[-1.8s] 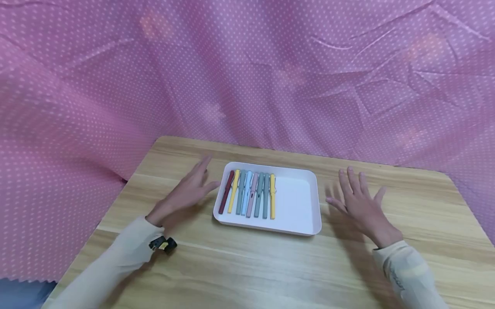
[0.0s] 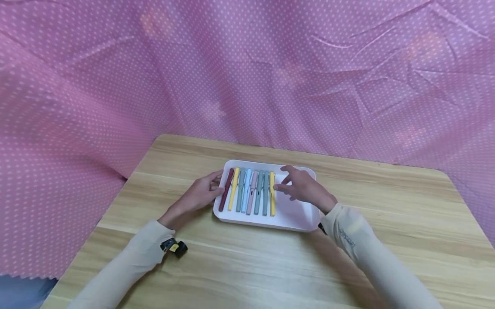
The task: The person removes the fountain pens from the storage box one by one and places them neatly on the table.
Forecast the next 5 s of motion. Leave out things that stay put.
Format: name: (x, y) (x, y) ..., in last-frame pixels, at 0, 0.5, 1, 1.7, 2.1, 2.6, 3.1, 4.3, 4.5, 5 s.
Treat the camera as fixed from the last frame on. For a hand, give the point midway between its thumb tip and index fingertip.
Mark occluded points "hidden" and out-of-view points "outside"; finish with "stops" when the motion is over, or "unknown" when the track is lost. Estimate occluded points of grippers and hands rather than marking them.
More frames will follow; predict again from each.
yellow fountain pen: (272, 193) (272, 193) (273, 194) (275, 193) (277, 192) (276, 184) (289, 175) (331, 185) (333, 190) (334, 197)
right hand: (275, 179) (269, 180) (269, 187) (270, 191) (272, 187) (271, 184) (283, 174) (325, 182) (327, 187) (329, 196)

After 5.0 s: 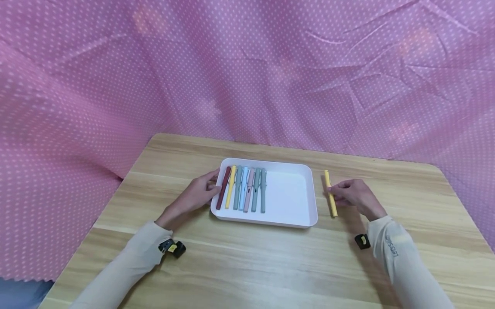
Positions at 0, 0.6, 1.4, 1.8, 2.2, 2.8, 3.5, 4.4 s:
right hand: (325, 192) (325, 195) (328, 195) (332, 187) (325, 177) (304, 167) (276, 171) (262, 181)

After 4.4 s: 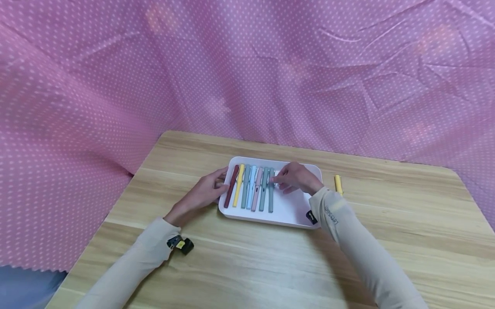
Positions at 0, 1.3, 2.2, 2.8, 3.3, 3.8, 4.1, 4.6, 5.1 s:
gray-green fountain pen: (271, 191) (276, 191) (277, 187) (284, 177) (298, 167) (315, 166) (331, 165) (349, 174) (352, 186)
right hand: (270, 181) (270, 188) (271, 184) (279, 177) (292, 167) (309, 166) (325, 164) (344, 171) (345, 185)

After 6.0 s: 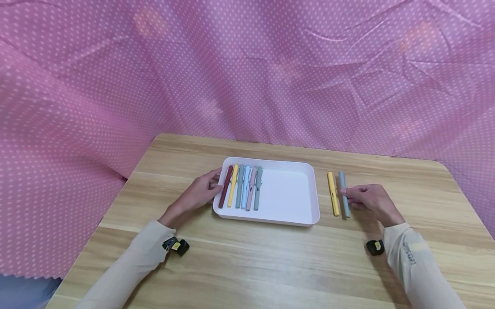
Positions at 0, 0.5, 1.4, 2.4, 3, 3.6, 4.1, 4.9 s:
right hand: (337, 193) (337, 195) (336, 199) (335, 199) (335, 200) (336, 198) (343, 191) (338, 177)

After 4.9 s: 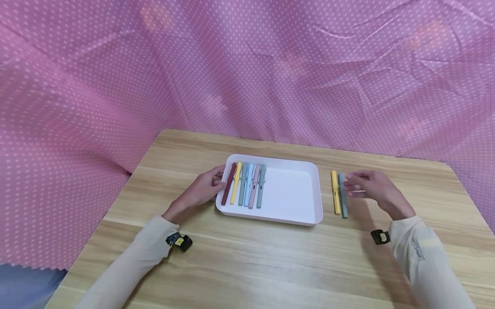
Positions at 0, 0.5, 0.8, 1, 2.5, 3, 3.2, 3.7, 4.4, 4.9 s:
right hand: (343, 176) (328, 165) (316, 164) (306, 163) (261, 182) (260, 183) (260, 184) (265, 186) stops

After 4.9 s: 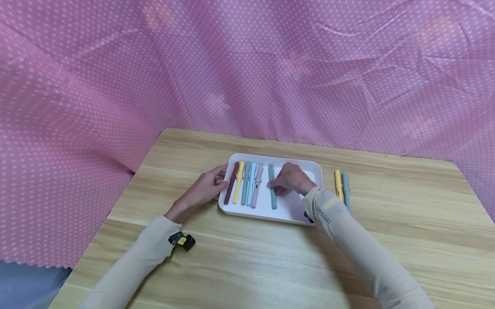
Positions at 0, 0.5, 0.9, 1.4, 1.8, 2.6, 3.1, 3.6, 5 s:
gray-green fountain pen: (272, 186) (273, 184) (279, 175) (296, 168) (316, 167) (348, 179) (357, 189) (358, 195) (354, 196)
right hand: (268, 186) (269, 183) (274, 175) (291, 167) (311, 166) (343, 178) (352, 188) (353, 193) (349, 194)

